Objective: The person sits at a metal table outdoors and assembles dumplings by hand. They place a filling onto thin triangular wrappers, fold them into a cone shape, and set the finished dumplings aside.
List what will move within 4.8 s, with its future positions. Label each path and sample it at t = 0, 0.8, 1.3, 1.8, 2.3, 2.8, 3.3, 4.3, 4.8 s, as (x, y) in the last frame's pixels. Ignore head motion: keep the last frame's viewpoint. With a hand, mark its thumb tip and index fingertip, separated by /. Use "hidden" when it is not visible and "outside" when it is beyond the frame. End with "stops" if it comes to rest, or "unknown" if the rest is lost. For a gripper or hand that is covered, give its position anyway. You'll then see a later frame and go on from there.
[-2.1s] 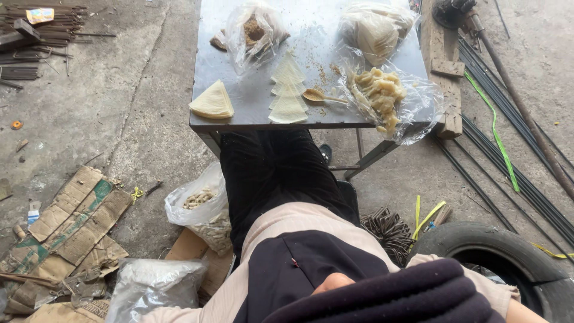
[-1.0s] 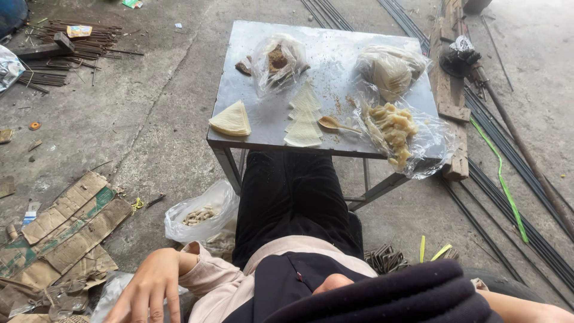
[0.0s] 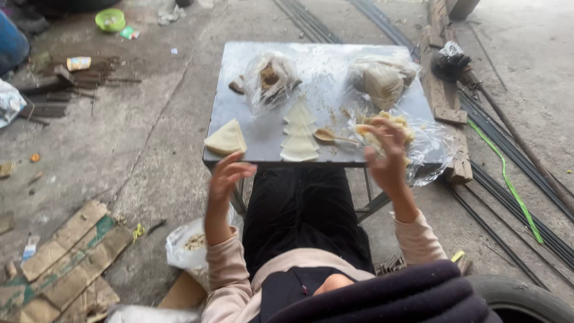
left hand: (246, 178)/(240, 156) (307, 140)/(291, 111) stops
right hand: (370, 145)/(363, 132) (313, 132)/(300, 116) (322, 119)/(305, 101) (314, 132)/(296, 111) (316, 125)/(297, 100) (327, 93)/(307, 81) (313, 134)/(293, 108) (326, 114)/(297, 84) (334, 90)/(313, 71)

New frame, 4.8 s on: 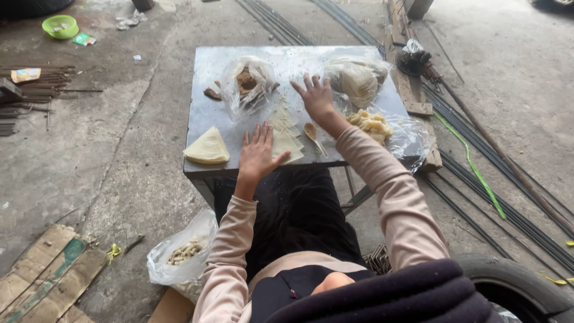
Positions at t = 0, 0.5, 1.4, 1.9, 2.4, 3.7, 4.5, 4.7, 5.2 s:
small plastic spoon: (313, 136) (313, 136) (313, 136) (313, 136) (313, 136) (313, 136) (282, 76) (258, 79) (267, 79)
right hand: (312, 100)/(289, 82) (308, 147)/(278, 135) (308, 108)/(285, 88) (388, 154)/(376, 117) (394, 170)/(399, 132) (336, 148)/(338, 138) (306, 72)/(303, 73) (273, 76)/(270, 73) (285, 76)/(280, 77)

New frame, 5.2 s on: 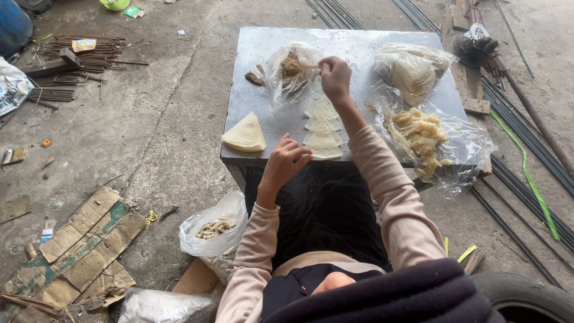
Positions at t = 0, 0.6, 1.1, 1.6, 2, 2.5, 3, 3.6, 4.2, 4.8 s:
small plastic spoon: (306, 67) (333, 136) (333, 142) (336, 140) (338, 140) (338, 140) (340, 139) (362, 137) stops
left hand: (311, 157)/(310, 153) (312, 154)/(310, 153) (312, 156)/(311, 153) (309, 155)/(311, 154) (309, 155)/(311, 154) (310, 155)/(311, 153) (311, 155)/(311, 153) (315, 156)/(317, 151) (317, 160)/(319, 147) (317, 161)/(318, 155)
right hand: (323, 64)/(317, 64) (359, 133)/(353, 132) (358, 140)/(352, 139) (361, 139)/(355, 138) (363, 139)/(357, 139) (363, 141)/(357, 139) (365, 139)/(360, 139) (382, 150)/(381, 140) (341, 160)/(345, 153) (335, 157)/(340, 151)

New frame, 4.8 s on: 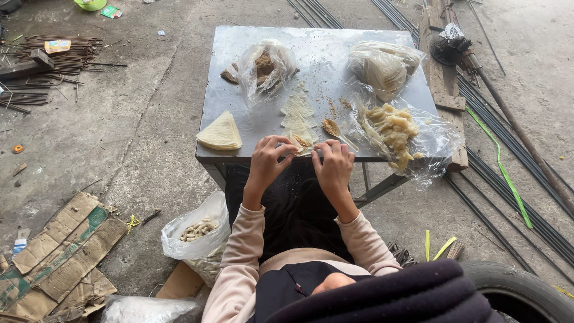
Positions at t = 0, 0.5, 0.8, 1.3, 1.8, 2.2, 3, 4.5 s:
thin triangular wrapper: (303, 145) (298, 145) (298, 143) (298, 144) (297, 144) (297, 149) (295, 149) (297, 132)
left hand: (294, 156)/(295, 150) (295, 157)/(296, 151) (295, 157)/(297, 150) (296, 155)/(295, 150) (294, 153)/(292, 149) (292, 148)/(290, 146) (294, 155)/(291, 150) (293, 144)/(293, 138)
right hand: (313, 152)/(317, 146) (305, 155)/(306, 144) (305, 155)/(305, 143) (301, 160)/(300, 145) (302, 154)/(302, 147) (301, 149)/(302, 146) (299, 146)/(301, 142) (298, 145)/(299, 140)

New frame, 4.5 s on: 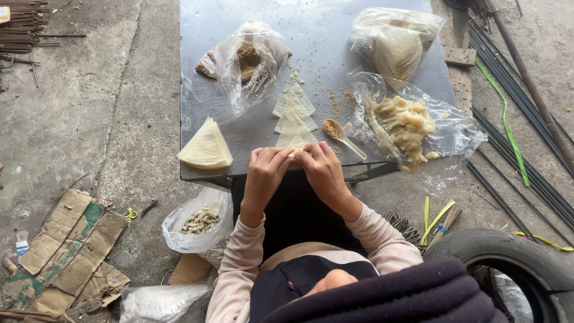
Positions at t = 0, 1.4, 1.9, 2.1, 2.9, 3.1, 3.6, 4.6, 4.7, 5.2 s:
thin triangular wrapper: (295, 152) (290, 151) (291, 151) (290, 151) (291, 149) (288, 147) (291, 139) (181, 233) hidden hidden
left hand: (291, 160)/(291, 152) (288, 158)/(286, 153) (289, 160)/(287, 153) (288, 159)/(286, 152) (289, 161)/(286, 145) (290, 162)/(288, 146) (289, 167)/(286, 162) (195, 237)/(188, 223) (215, 225)/(213, 215) (290, 164)/(288, 158)
right hand: (297, 159)/(297, 154) (294, 161)/(293, 151) (294, 160)/(293, 149) (294, 160)/(293, 148) (296, 155)/(294, 149) (300, 151)/(295, 143) (295, 149)/(298, 132) (332, 167)/(343, 153) (335, 166)/(346, 150) (349, 153)/(349, 143)

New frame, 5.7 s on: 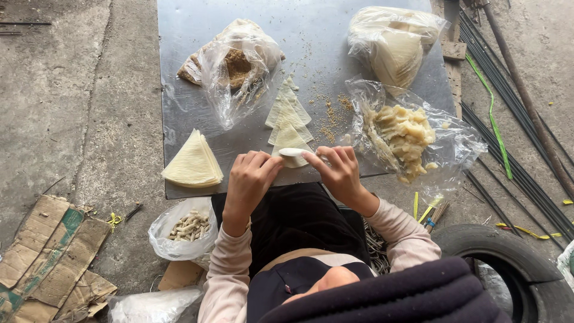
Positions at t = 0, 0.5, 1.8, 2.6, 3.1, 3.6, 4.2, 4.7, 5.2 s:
small plastic spoon: (299, 153) (335, 131) (327, 136) stops
thin triangular wrapper: (291, 146) (291, 146) (285, 144) (282, 153) (282, 155) (282, 153) (282, 153) (278, 152) (278, 150)
left hand: (280, 167)/(279, 159) (276, 166)/(269, 151) (279, 164)/(280, 156) (277, 170)/(276, 164) (277, 174)/(276, 166) (279, 178)/(278, 166) (277, 172)/(276, 165) (275, 170)/(274, 162) (274, 164)/(271, 157)
right hand: (315, 159)/(305, 150) (345, 140)/(347, 130) (288, 170)/(286, 154) (285, 172)/(284, 164) (285, 171)/(284, 166) (288, 167)/(288, 164) (284, 168)/(285, 165) (285, 169)/(279, 159) (284, 165)/(279, 155)

